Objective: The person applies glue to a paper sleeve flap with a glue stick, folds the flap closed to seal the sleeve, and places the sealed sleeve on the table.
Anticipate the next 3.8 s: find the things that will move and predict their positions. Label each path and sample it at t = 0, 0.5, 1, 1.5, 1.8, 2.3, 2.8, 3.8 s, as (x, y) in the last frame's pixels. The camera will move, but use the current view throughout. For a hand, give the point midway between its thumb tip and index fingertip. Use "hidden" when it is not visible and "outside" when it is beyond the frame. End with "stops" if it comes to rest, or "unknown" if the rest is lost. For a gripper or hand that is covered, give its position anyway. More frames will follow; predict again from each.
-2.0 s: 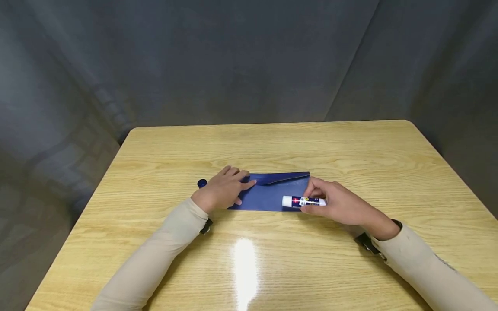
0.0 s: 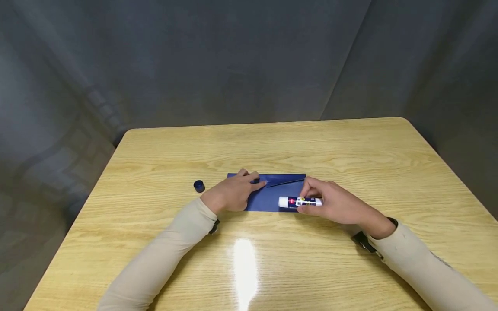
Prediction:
blue and white glue stick: (300, 202) (301, 203) (301, 202) (301, 202) (301, 203) (302, 203) (303, 203) (307, 211)
left hand: (260, 190) (261, 191) (267, 190) (266, 189) (270, 190) (278, 190) (281, 189) (299, 190)
right hand: (303, 207) (303, 208) (304, 207) (304, 207) (303, 207) (304, 208) (304, 208) (310, 216)

